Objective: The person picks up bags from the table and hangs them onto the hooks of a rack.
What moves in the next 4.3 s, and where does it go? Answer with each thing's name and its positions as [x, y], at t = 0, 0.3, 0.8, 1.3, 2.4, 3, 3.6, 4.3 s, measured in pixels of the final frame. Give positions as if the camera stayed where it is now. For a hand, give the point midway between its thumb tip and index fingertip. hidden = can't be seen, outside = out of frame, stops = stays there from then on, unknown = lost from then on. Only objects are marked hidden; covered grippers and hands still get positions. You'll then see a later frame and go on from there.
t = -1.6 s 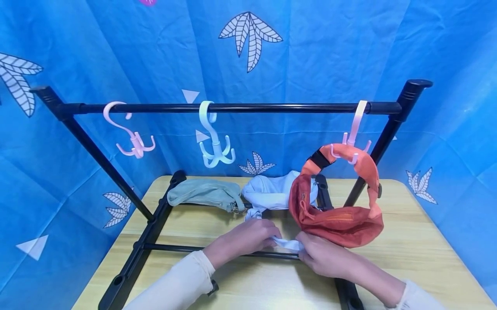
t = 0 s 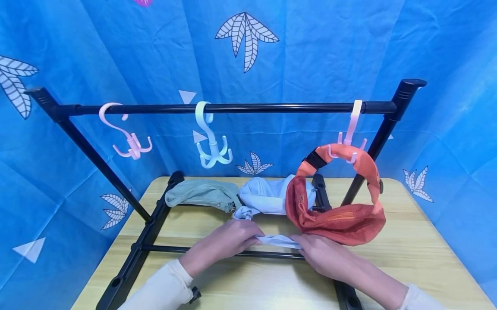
light blue waist bag: [267, 197] [266, 199] [264, 201] [260, 202] [262, 203] [272, 199] [278, 196] [265, 199]
left hand: [259, 242] [257, 241] [252, 241] [249, 236] [254, 223] [266, 206] [272, 187] [260, 176]
right hand: [291, 245] [291, 244] [292, 250] [285, 240] [289, 227] [300, 214] [305, 202] [302, 182]

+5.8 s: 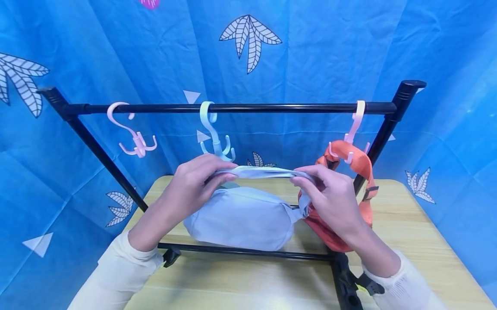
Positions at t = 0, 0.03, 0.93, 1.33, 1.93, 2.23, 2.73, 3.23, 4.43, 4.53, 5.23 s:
light blue waist bag: [242, 218] [242, 218] [228, 210] [225, 205] [222, 200] [222, 200] [222, 202] [221, 200] [222, 210] [222, 210] [234, 213]
left hand: [231, 175] [230, 174] [205, 165] [197, 158] [192, 148] [191, 144] [188, 144] [188, 146] [193, 159] [194, 160] [204, 167]
right hand: [293, 177] [292, 178] [270, 165] [263, 156] [255, 143] [252, 140] [248, 134] [247, 136] [246, 154] [247, 156] [254, 165]

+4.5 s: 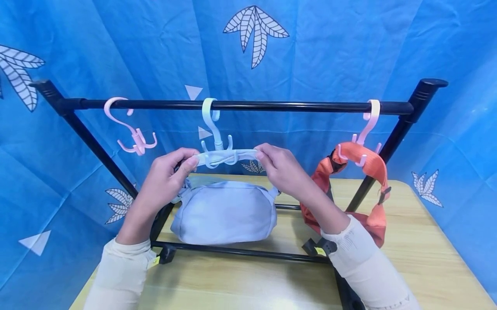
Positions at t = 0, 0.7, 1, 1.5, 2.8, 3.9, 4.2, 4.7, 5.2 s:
light blue waist bag: [224, 212] [237, 215] [239, 216] [239, 216] [246, 216] stops
left hand: [195, 159] [205, 167] [208, 168] [209, 171] [206, 179] [198, 183] [195, 185] [191, 188] [191, 191]
right hand: [251, 155] [258, 165] [261, 167] [265, 170] [280, 172] [280, 173] [280, 175] [277, 180] [263, 188]

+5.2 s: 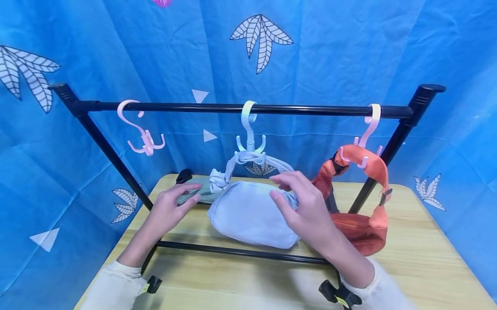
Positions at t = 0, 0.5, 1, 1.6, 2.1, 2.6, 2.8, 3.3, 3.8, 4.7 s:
right hand: [268, 188] [259, 194] [244, 200] [228, 208] [223, 210] [219, 210] [215, 212] [208, 214] [204, 214] [194, 212]

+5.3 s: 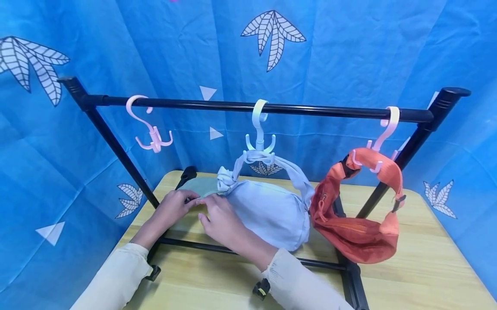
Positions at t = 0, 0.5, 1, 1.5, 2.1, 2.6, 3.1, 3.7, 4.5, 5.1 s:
green waist bag: [204, 187] [204, 188] [204, 190] [201, 192] [198, 195] [191, 197] [186, 191] [180, 190] [171, 195] [163, 195]
left hand: [195, 200] [193, 202] [192, 205] [191, 206] [178, 201] [162, 195] [153, 185] [147, 176] [139, 167] [130, 161]
right hand: [196, 208] [196, 210] [208, 203] [212, 199] [216, 199] [212, 194] [206, 188] [200, 190] [194, 191] [189, 191]

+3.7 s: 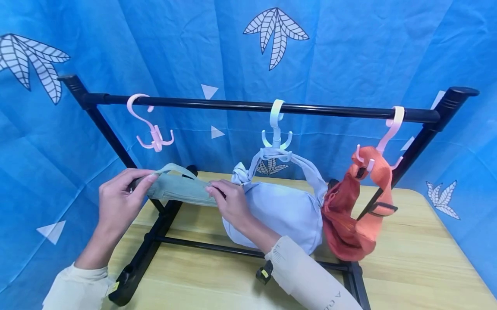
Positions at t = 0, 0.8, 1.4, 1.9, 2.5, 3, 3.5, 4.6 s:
green waist bag: [181, 189] [173, 195] [165, 195] [157, 198] [154, 217] [158, 205] [159, 201] [161, 207]
left hand: [148, 175] [140, 167] [131, 161] [117, 150] [106, 142] [106, 136] [107, 133] [111, 139]
right hand: [201, 189] [196, 190] [191, 191] [182, 185] [180, 172] [181, 160] [178, 152] [173, 155]

